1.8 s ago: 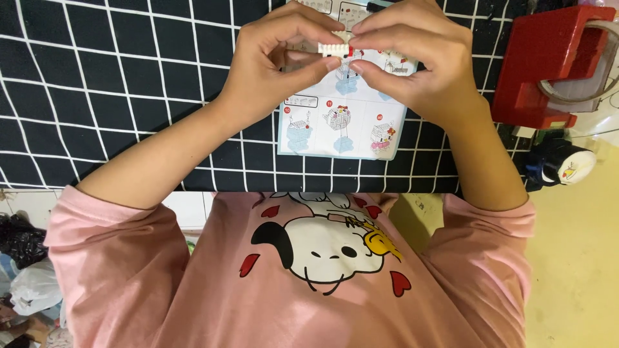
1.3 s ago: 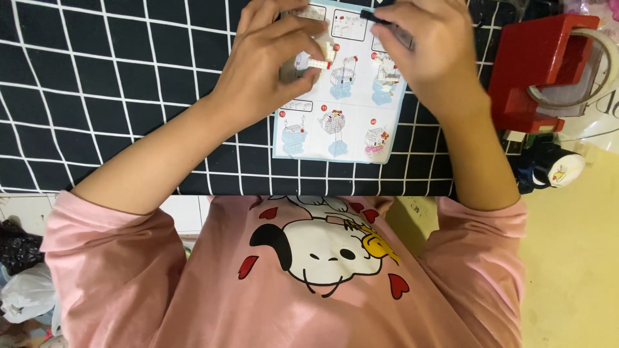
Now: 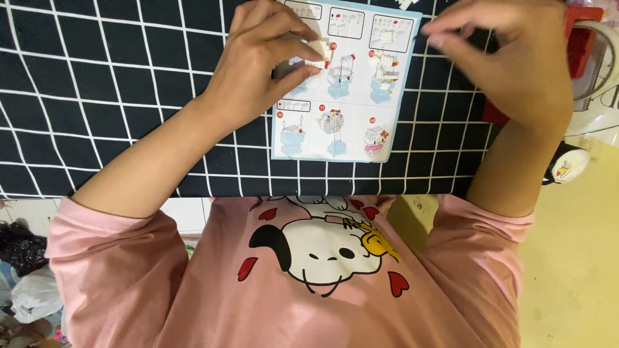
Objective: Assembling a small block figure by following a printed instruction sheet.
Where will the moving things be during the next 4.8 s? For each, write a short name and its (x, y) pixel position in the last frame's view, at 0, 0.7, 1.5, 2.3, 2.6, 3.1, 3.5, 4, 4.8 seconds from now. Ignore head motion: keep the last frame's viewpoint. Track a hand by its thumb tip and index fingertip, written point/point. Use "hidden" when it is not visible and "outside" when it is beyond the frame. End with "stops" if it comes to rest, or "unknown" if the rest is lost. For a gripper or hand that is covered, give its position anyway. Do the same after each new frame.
black brick separator tool: hidden hidden (399, 59) (394, 55) (363, 56) (328, 67) (323, 66) (323, 67) (336, 57)
right hand: (422, 43)/(417, 40) (393, 52)/(386, 59) (402, 53)/(400, 53) (399, 53)/(397, 50) (366, 56)/(367, 53) (338, 75)/(333, 70) (333, 70)/(330, 75) (335, 68)/(332, 72) (334, 63)/(330, 49)

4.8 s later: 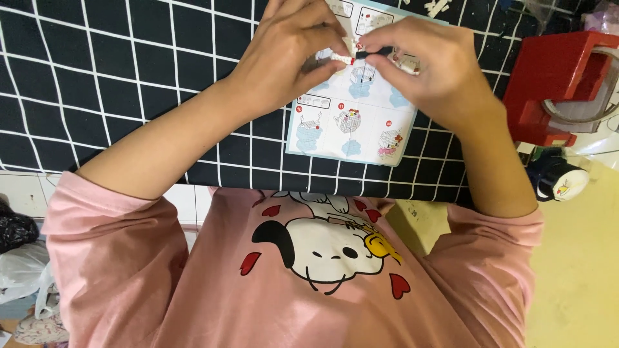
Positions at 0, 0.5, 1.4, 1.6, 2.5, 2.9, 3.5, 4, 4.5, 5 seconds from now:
white block figure head with black eyes: (340, 59) (339, 60) (342, 60) (341, 59) (358, 67) (354, 63) (350, 56) (351, 60) (348, 57) (345, 54)
black brick separator tool: (372, 52) (364, 66) (356, 65) (364, 63) hidden hidden (381, 71) stops
tiny red brick: (352, 61) hidden hidden (353, 61) (369, 65) (368, 63) (366, 55) (366, 60) (363, 58) (359, 56)
left hand: (345, 66)/(344, 53) (346, 64)/(345, 54) (345, 62)/(348, 53) (345, 63)/(348, 52) (362, 75)/(368, 56) (359, 72)/(367, 51) (361, 71)/(363, 45) (361, 77)/(362, 51) (361, 79)/(355, 54) (360, 76)/(354, 49)
right hand: (367, 59)/(366, 43) (360, 68)/(358, 58) (363, 71)/(351, 55) (369, 69)/(357, 53) (367, 72)/(370, 62) (368, 65)/(364, 58) (356, 76)/(368, 53) (358, 82)/(366, 60) (361, 73)/(365, 49) (358, 65)/(362, 52)

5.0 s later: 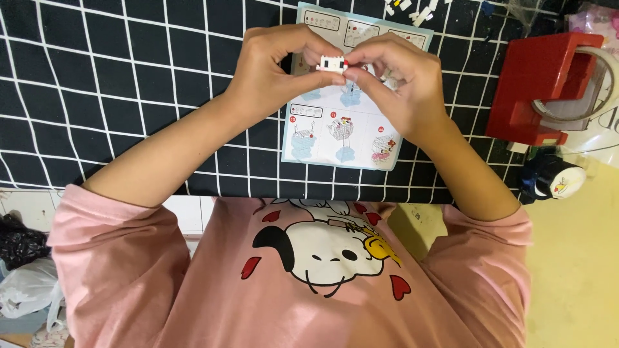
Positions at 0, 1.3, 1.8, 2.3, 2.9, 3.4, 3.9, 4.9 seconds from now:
white block figure head with black eyes: (332, 64) (330, 79) (331, 85) (332, 89) (323, 71) (324, 81) (326, 67) (324, 70)
black brick separator tool: (366, 79) (366, 79) (366, 79) (366, 79) (366, 79) (370, 78) (375, 58) (381, 56)
tiny red brick: (345, 66) (341, 71) (344, 76) (346, 84) (336, 72) (334, 82) (337, 71) (334, 73)
left hand: (346, 85)/(339, 59) (346, 94)/(337, 70) (344, 105)/(343, 71) (341, 110)/(346, 80) (339, 84)/(337, 69) (333, 93)/(333, 78) (334, 76)/(337, 65) (328, 77)/(328, 68)
right hand: (345, 74)/(347, 62) (349, 78)/(347, 75) (346, 88)/(351, 84) (348, 95)/(350, 90) (368, 84)/(371, 60) (376, 84)/(377, 81) (385, 58)/(386, 56) (391, 53)/(391, 54)

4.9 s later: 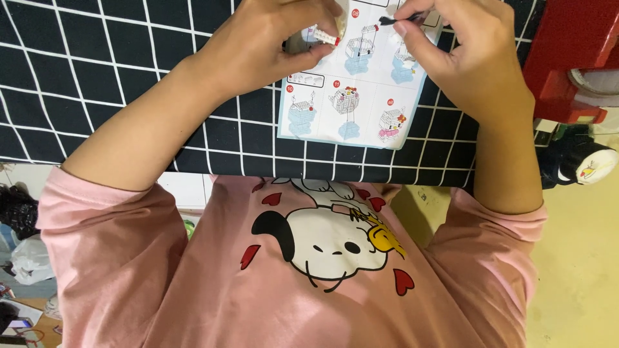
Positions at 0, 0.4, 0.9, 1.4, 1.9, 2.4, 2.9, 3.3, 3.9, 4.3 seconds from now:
white block figure head with black eyes: (325, 38) (327, 35) (327, 32) (327, 37) (326, 38) (332, 46) stops
black brick separator tool: (392, 20) (413, 41) (390, 72) (369, 63) (350, 45) (358, 50) (360, 52) (361, 47) (370, 41) (366, 32)
tiny red brick: (337, 42) (339, 39) (340, 35) (340, 40) (338, 44) (345, 51) (351, 48) (353, 47) hidden hidden
left hand: (329, 46)/(329, 35) (328, 45)/(325, 28) (334, 42)/(329, 23) (337, 48)/(327, 25) (332, 47)/(334, 27) (339, 62)/(350, 38) (342, 58)/(356, 30) (344, 61)/(355, 34) (347, 57)/(354, 34) (331, 47)/(342, 43)
right hand: (405, 17)/(404, 18) (419, 49)/(420, 56) (390, 83)/(391, 80) (377, 70)/(373, 61) (356, 56)/(356, 43) (365, 56)/(363, 46) (363, 66)/(367, 50) (368, 54)/(369, 46) (370, 51)/(377, 38) (373, 38)/(370, 29)

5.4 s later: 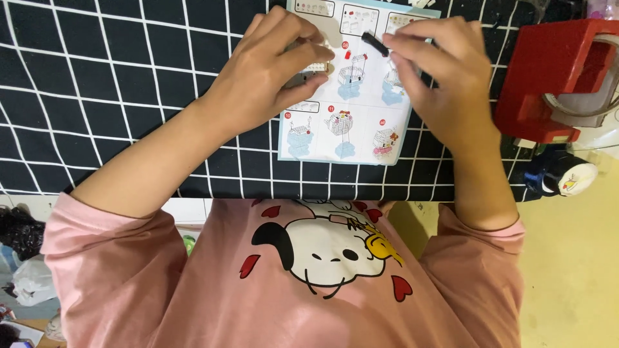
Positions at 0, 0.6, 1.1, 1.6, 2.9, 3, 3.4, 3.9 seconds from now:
white block figure head with black eyes: (315, 67) (317, 65) (334, 94) (337, 102) (311, 52) stops
left hand: (328, 71)/(326, 56) (325, 73)/(330, 52) (336, 105)/(328, 87) (338, 114)/(343, 88) (319, 55)/(309, 44) stops
right hand: (392, 48)/(386, 39) (386, 62)/(391, 61) (342, 103)/(349, 86) (342, 107)/(352, 93) (414, 55)/(425, 60) (411, 55)/(421, 61) (405, 55)/(413, 62) (403, 56)/(410, 63)

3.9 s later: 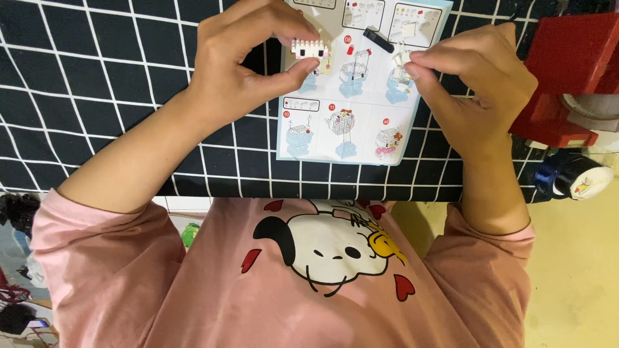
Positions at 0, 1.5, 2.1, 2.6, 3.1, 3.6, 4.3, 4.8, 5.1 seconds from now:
white block figure head with black eyes: (309, 49) (338, 96) (322, 75) (320, 62) (319, 61) (320, 61) (315, 59) stops
left hand: (318, 54)/(310, 40) (339, 113)/(342, 83) (330, 84)/(332, 68) (325, 72)/(325, 52) (325, 69)/(326, 52) (325, 71)/(325, 55) (324, 68)/(322, 55) (324, 68)/(319, 54) (323, 68)/(316, 57)
right hand: (411, 54)/(418, 62) (347, 101)/(355, 93) (382, 73)/(392, 59) (418, 40)/(418, 42) (408, 45)/(408, 48) (409, 51)/(407, 51) (406, 53)/(404, 53) (404, 55)/(402, 55) (410, 50)/(408, 53)

